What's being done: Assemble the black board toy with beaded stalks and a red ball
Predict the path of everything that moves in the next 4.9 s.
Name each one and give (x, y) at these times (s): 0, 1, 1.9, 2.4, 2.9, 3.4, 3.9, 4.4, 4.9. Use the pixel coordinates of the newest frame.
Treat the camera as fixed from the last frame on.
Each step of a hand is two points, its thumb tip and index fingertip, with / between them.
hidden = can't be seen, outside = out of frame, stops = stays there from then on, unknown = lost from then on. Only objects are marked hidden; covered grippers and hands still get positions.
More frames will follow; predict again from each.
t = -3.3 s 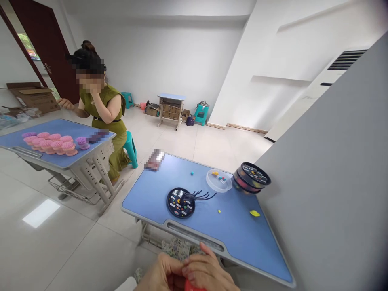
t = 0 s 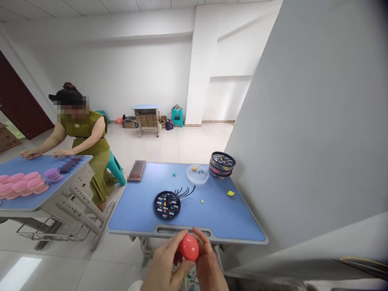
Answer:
red ball: (190, 247) (166, 189) (169, 190) (167, 192) stops
left hand: (190, 260)/(188, 231) (168, 197)/(168, 191) (169, 196)/(170, 194) (169, 196)/(171, 195) (168, 196)/(170, 195) (167, 195)/(169, 195) (175, 197)/(166, 181) (173, 204)/(166, 193) (171, 203)/(160, 191)
right hand: (209, 249)/(194, 228) (167, 190)/(163, 182) (169, 189)/(167, 183) (166, 195)/(162, 188) (169, 197)/(162, 190) (170, 198)/(161, 189) (198, 181)/(194, 181) (228, 211)/(221, 209) (230, 191)/(226, 186)

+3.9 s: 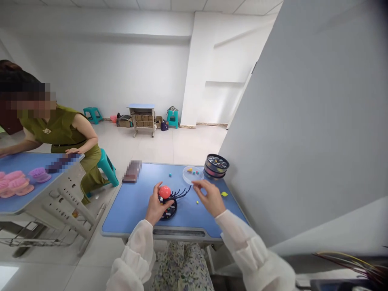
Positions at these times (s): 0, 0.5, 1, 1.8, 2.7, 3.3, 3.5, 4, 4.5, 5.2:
yellow ringed planet bead: (224, 194) (224, 194) (225, 194) (195, 179) (203, 181) (208, 192) (207, 191) (203, 187) (200, 184) (192, 188)
teal bead: (170, 175) (170, 175) (170, 175) (170, 175) (170, 175) (179, 171) (182, 172) (193, 172) (193, 172) hidden
left hand: (171, 198)/(163, 182) (169, 205)/(162, 194) (167, 204)/(156, 192) (167, 202)/(159, 187) (156, 181)/(161, 176) (181, 172)/(182, 172) (189, 171)/(190, 171) (179, 169)/(181, 171) (162, 205)/(152, 190) (200, 210)/(195, 195)
right hand: (194, 183)/(191, 183) (222, 212)/(215, 210) (224, 193)/(220, 187) (193, 180)/(194, 174) (204, 179)/(201, 175) (209, 189)/(206, 187) (208, 194)/(202, 192) (199, 181)/(197, 183) (201, 184)/(196, 173) (195, 188)/(188, 185)

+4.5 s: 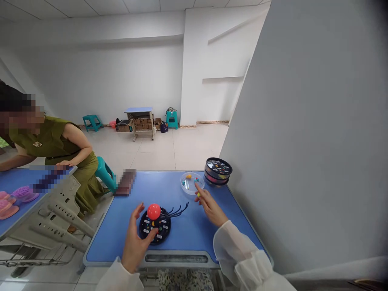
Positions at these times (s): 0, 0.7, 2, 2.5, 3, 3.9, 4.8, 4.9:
yellow ringed planet bead: (198, 195) (189, 202) (193, 207) stops
left hand: (153, 225)/(142, 207) (199, 227)/(193, 208) (188, 214)/(193, 213) (190, 215)/(194, 214) (191, 218)/(196, 217) (190, 215)/(196, 211) (168, 191)/(174, 189) (176, 196)/(182, 194)
right hand: (199, 195)/(193, 182) (192, 202)/(185, 197) (193, 211)/(189, 203) (193, 210)/(189, 203) (192, 219)/(189, 209) (193, 208)/(190, 195) (188, 176)/(187, 176) (187, 175)/(185, 174)

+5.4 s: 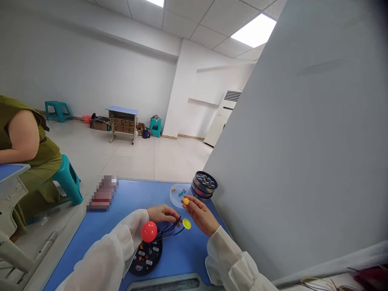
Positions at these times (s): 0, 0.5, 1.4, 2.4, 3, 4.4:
orange bead: (186, 201) (180, 209) (178, 212) stops
left hand: (178, 219)/(182, 222) (178, 214)/(178, 222) (178, 214)/(175, 221) (169, 209)/(173, 207) (172, 248)/(177, 232) (172, 229)/(174, 227)
right hand: (189, 201)/(184, 196) (180, 210)/(177, 206) (173, 213)/(173, 213) (181, 188)/(178, 187) (179, 189)/(178, 185) (176, 221)/(174, 219)

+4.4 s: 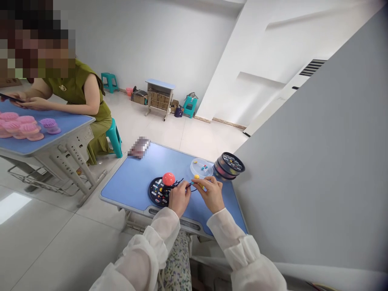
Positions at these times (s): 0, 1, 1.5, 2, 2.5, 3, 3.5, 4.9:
right hand: (194, 181)/(192, 180) (192, 183)/(191, 184) (191, 183)/(190, 185) (188, 183)/(188, 185) (189, 179)/(187, 179) (190, 180)/(187, 179) (189, 180)/(188, 181) (207, 165)/(202, 164)

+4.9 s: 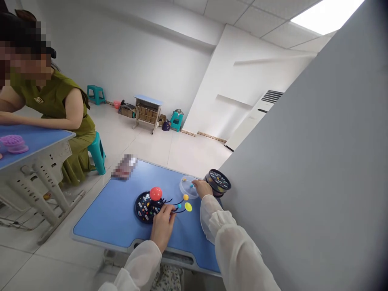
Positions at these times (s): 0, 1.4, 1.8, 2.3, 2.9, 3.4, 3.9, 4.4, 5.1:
teal bead: hidden hidden hidden hidden hidden (191, 185) (188, 188) (184, 193) (174, 194)
small yellow bead: hidden (185, 218) (180, 212) (179, 213) (178, 211) (178, 211) (178, 211) (178, 211) hidden
left hand: (173, 211)/(177, 209) (173, 212)/(178, 211) (174, 213)/(178, 213) (173, 214)/(178, 215) (173, 214)/(178, 213) (150, 215)/(155, 213) (145, 206)/(152, 190) (170, 190)/(174, 190) (175, 196)/(175, 199)
right hand: (195, 183)/(190, 182) (184, 219)/(183, 218) (178, 210)/(176, 212) (174, 210)/(174, 214) (180, 207)/(176, 203) (197, 183)/(192, 183) (191, 179)/(187, 177) (186, 190)/(182, 189) (177, 193)/(172, 193)

